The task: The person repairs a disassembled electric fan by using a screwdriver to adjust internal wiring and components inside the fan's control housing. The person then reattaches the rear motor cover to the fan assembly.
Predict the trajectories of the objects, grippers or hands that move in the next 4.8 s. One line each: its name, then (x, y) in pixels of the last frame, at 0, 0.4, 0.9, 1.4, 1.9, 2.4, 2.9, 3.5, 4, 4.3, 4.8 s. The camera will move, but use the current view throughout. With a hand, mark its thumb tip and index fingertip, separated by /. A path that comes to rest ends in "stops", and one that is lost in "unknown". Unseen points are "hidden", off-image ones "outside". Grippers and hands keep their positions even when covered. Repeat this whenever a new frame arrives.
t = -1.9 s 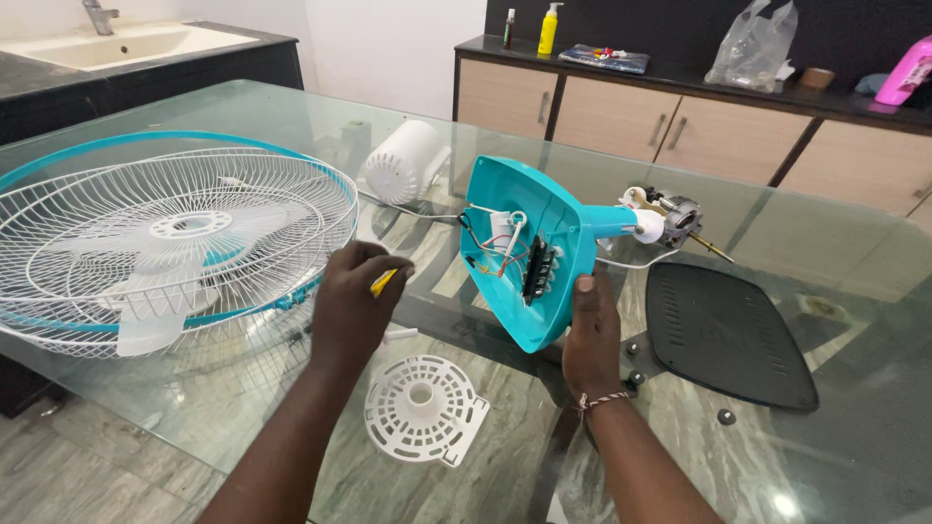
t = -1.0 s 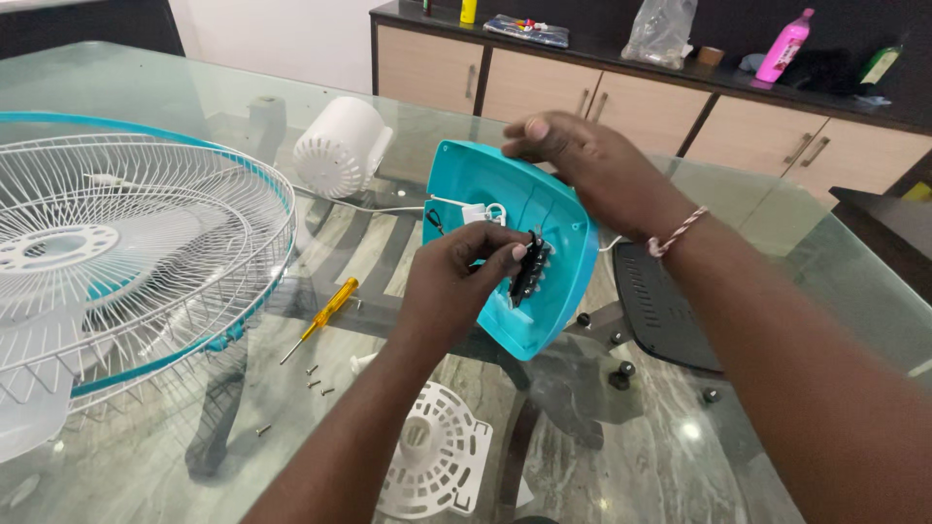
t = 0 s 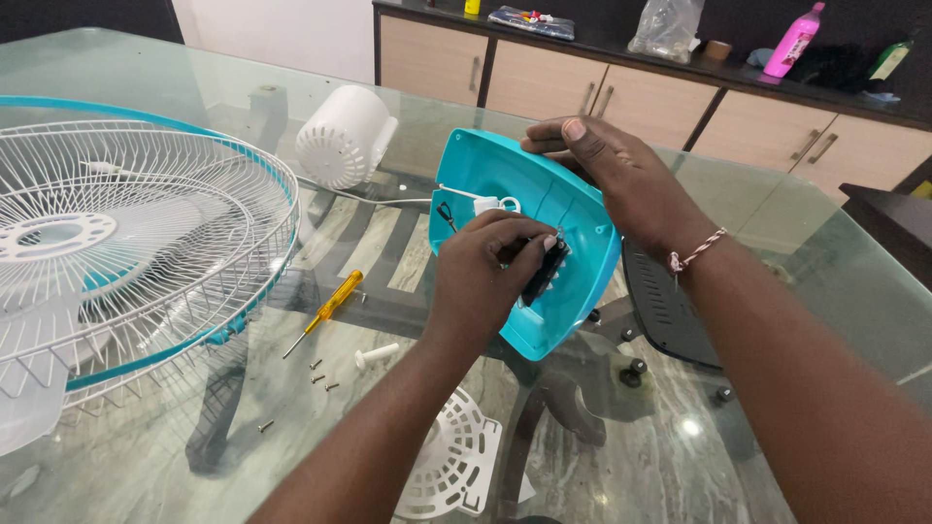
teal fan base housing with motor: (527, 242) (528, 240) (527, 245) (531, 243) (532, 243) (532, 244) (533, 244) (536, 249) (539, 253) stops
yellow screwdriver: (326, 310) (326, 310) (326, 310) (326, 310) (326, 310) (326, 310) (326, 310) (326, 310) (374, 288) (408, 273) (477, 242)
left hand: (546, 242)/(552, 226) (547, 238)/(548, 227) (545, 239)/(548, 224) (556, 239)/(557, 224) (565, 249)/(560, 232) (566, 249)/(559, 232) (565, 257)/(556, 230) (492, 228)/(487, 218) (365, 289)/(366, 284) (349, 288)/(351, 282) (455, 239)/(436, 216)
right hand: (574, 121)/(533, 138) (569, 123)/(530, 138) (563, 128)/(528, 140) (565, 126)/(531, 136) (578, 121)/(534, 138) (576, 121)/(535, 137) (568, 130)/(536, 139) (550, 141)/(534, 151) (549, 146)/(536, 144) (552, 150)/(538, 147) (553, 141)/(536, 147)

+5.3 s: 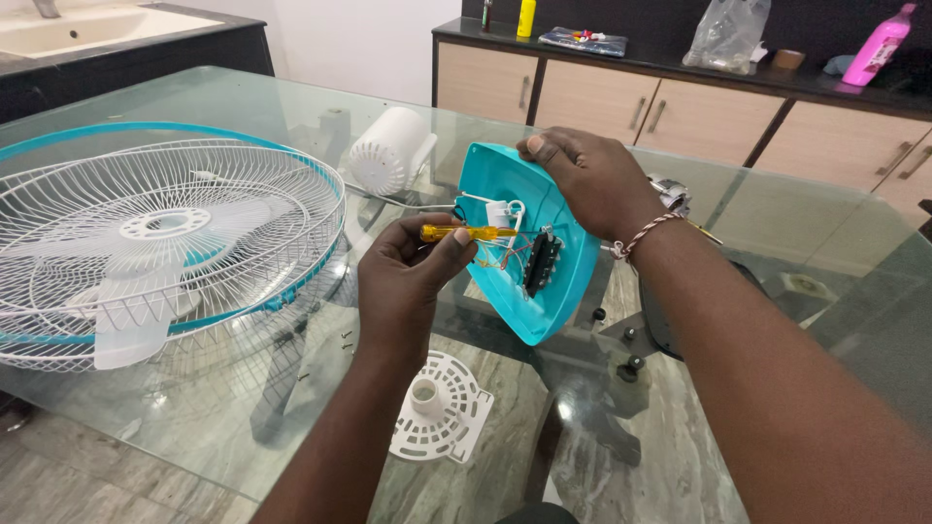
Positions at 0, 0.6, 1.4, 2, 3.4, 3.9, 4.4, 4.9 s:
left hand: (460, 237)/(453, 221) (451, 239)/(443, 226) (457, 244)/(454, 243) (470, 250)/(461, 238) (498, 251)/(496, 230) (501, 228)/(474, 243) (496, 245)/(492, 231) (500, 221)/(471, 250)

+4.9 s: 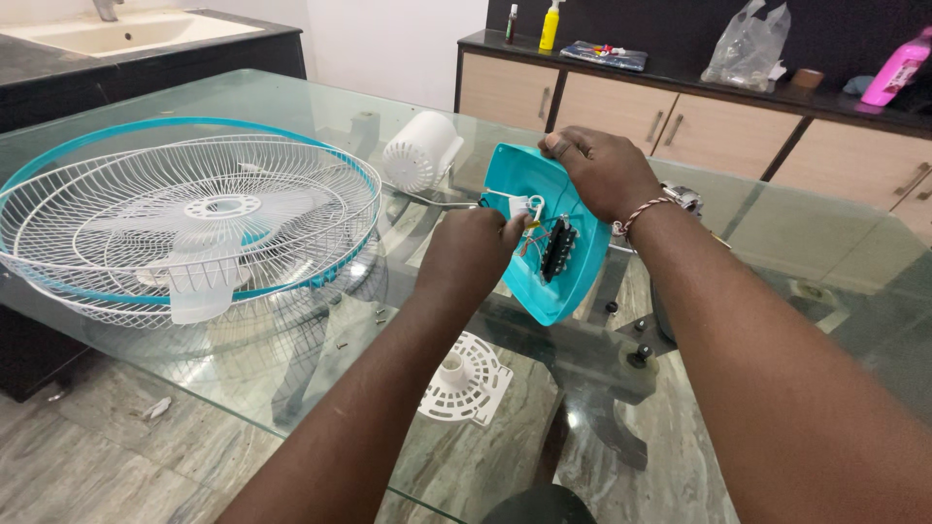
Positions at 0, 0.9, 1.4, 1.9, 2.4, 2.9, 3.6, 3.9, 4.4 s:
left hand: (530, 214)/(501, 240) (537, 229)/(503, 252) (535, 242)/(517, 237) (537, 231)/(516, 240) (538, 221)/(512, 244) (517, 238)/(525, 234) (527, 225)/(524, 222) (537, 224)/(529, 238) (529, 227)/(534, 214)

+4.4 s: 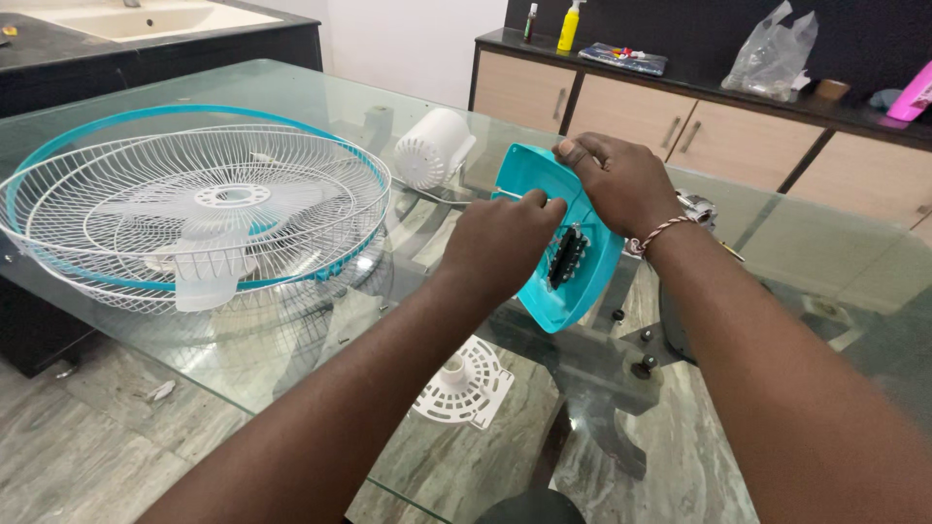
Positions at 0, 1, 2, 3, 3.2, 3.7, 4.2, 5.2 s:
left hand: (537, 231)/(542, 218) (539, 232)/(547, 224) (545, 231)/(547, 233) (538, 237)/(538, 243) (527, 241)/(526, 244) (527, 239)/(533, 240) (525, 243)/(530, 245) (519, 244)/(527, 243)

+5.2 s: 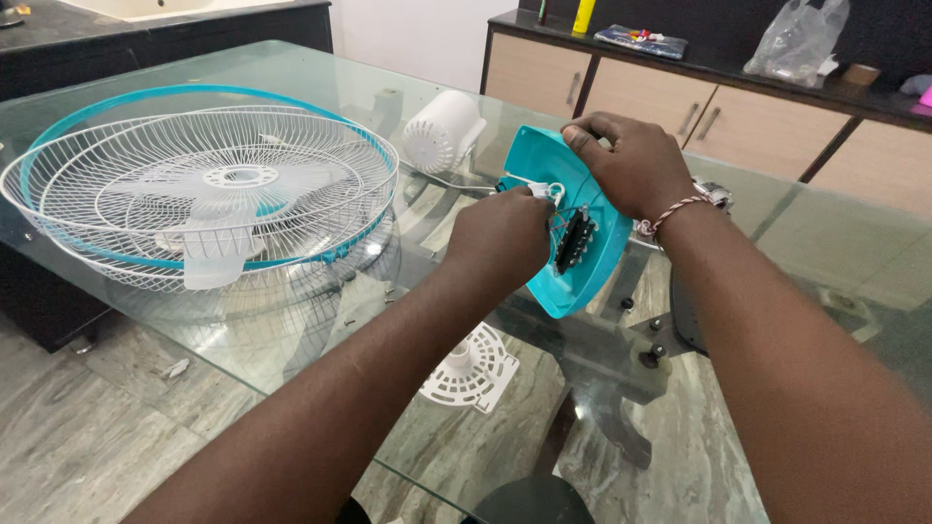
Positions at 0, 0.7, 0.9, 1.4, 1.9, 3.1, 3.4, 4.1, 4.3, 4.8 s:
left hand: (533, 227)/(541, 227) (532, 229)/(542, 229) (531, 230)/(541, 230) (536, 229)/(550, 228) (552, 221)/(538, 247) (554, 231)/(540, 235) (537, 223)/(540, 209) (552, 220)/(546, 244) (544, 226)/(525, 240) (547, 222)/(545, 243)
right hand: (567, 135)/(574, 131) (573, 134)/(567, 134) (569, 129)/(567, 134) (585, 109)/(577, 125) (577, 124)/(558, 144) (567, 134)/(562, 140) stops

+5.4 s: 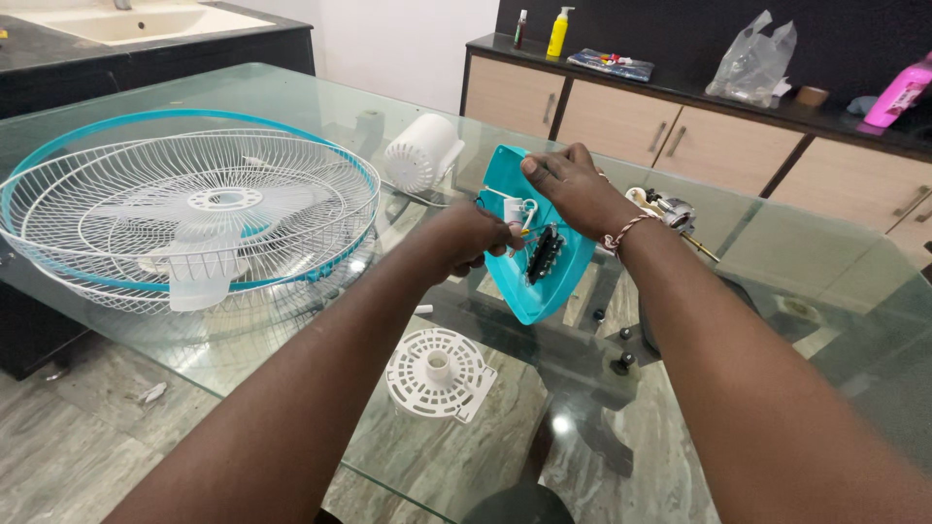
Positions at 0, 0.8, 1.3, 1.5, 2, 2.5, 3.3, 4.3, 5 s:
left hand: (519, 229)/(513, 250) (525, 236)/(529, 259) (513, 245)/(508, 249) (507, 246)/(508, 239) (515, 232)/(523, 250) (512, 241)/(514, 239) (519, 232)/(528, 253) (520, 230)/(530, 249) (514, 244)/(512, 234)
right hand: (527, 161)/(531, 158) (530, 159)/(532, 158) (543, 150)/(534, 164) stops

